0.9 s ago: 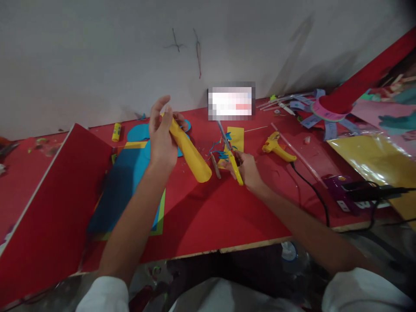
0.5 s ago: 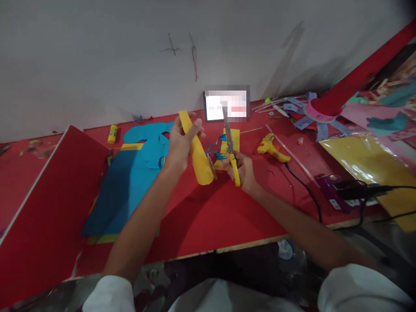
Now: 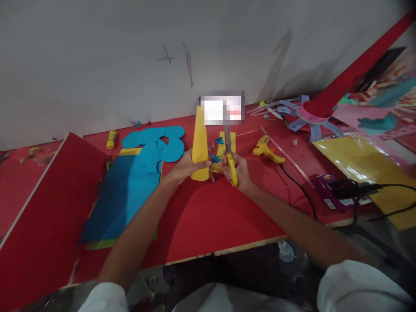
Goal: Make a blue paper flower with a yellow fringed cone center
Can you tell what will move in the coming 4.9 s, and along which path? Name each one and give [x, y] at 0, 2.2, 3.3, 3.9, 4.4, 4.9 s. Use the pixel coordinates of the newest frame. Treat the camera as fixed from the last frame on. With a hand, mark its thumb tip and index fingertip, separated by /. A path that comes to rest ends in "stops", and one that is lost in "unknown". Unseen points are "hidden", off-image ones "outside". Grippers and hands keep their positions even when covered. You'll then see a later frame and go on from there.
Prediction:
yellow paper cone: [200, 146] [145, 81] [142, 80] [149, 81] stops
scissors with yellow and red handles: [230, 157] [213, 176] [215, 176] [215, 175] stops
left hand: [215, 161]/[209, 149] [166, 82]/[161, 88] [169, 81]/[161, 92] [177, 86]/[167, 93] [176, 87]/[167, 93] [168, 81]/[166, 89]
right hand: [216, 160]/[227, 163] [210, 190]/[213, 190] [209, 189]/[216, 190] stops

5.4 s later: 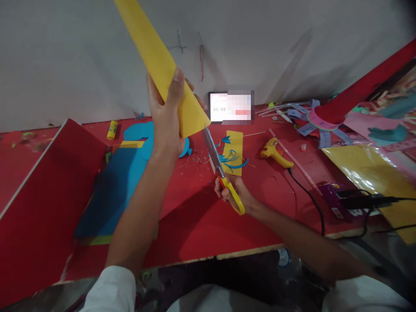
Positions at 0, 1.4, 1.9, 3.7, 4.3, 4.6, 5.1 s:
yellow paper cone: [162, 66] [168, 68] [176, 66] [172, 68] [177, 68] [165, 66] [172, 70]
left hand: [187, 60]/[175, 75] [189, 70]/[177, 77] [176, 59]/[181, 67] [185, 66]/[176, 74] [191, 69]/[186, 75] [180, 69]/[177, 75] [190, 74]/[181, 73]
right hand: [222, 192]/[219, 191] [216, 188]/[221, 189] [215, 186]/[226, 187] [213, 187]/[224, 189] [219, 187]/[224, 189] [222, 192]/[220, 189] [219, 188]/[221, 189]

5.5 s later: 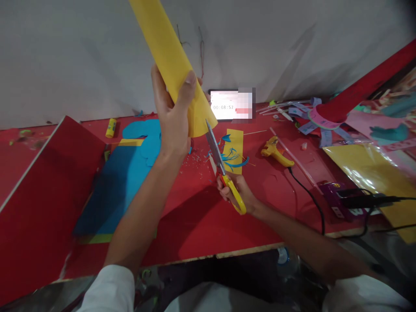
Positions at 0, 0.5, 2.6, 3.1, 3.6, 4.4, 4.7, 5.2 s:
yellow paper cone: [174, 65] [174, 65] hidden hidden [176, 65] [166, 64] [166, 64] [171, 66]
right hand: [216, 188]/[221, 189] [215, 187]/[221, 188] [222, 188]/[222, 188] [216, 188]/[223, 188] [213, 187]/[224, 188] [227, 192]/[219, 190] stops

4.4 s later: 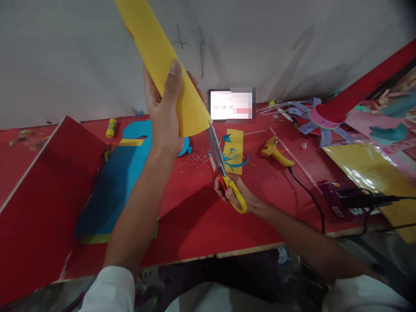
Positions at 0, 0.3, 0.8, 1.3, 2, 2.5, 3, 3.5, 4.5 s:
yellow paper cone: [164, 64] [164, 64] [169, 66] [169, 67] [170, 67] [174, 66] [167, 66] [173, 67] [170, 67]
left hand: [176, 53]/[175, 66] [179, 56]/[175, 65] [184, 61]/[178, 69] [188, 62]/[179, 69] [187, 63]/[175, 68] [186, 61]/[192, 52] [182, 56]/[182, 65] [199, 59]/[188, 69] [201, 59]/[185, 69]

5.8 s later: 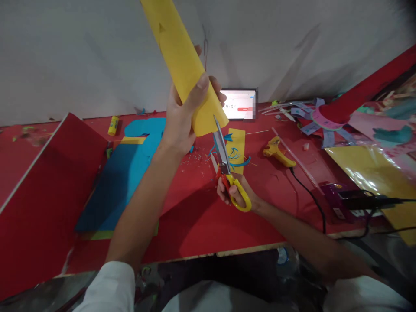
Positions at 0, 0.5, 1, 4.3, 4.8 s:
yellow paper cone: [185, 64] [177, 60] [181, 62] hidden [180, 63]
left hand: [208, 75]/[201, 45] [208, 54]/[187, 63] [217, 65]/[191, 65] unknown
right hand: [229, 190]/[224, 191] [228, 192]/[222, 190] [226, 189]/[226, 189] [217, 187]/[226, 189] [227, 191]/[218, 188]

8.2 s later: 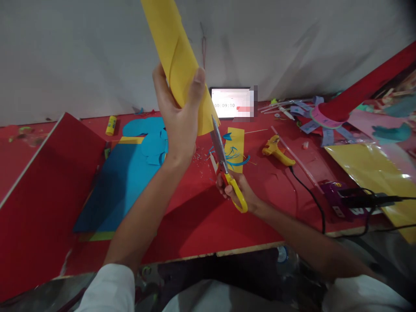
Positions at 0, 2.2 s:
left hand: [207, 63]/[187, 66] [192, 62]/[179, 55]
right hand: [226, 188]/[222, 188] [216, 184]/[226, 186]

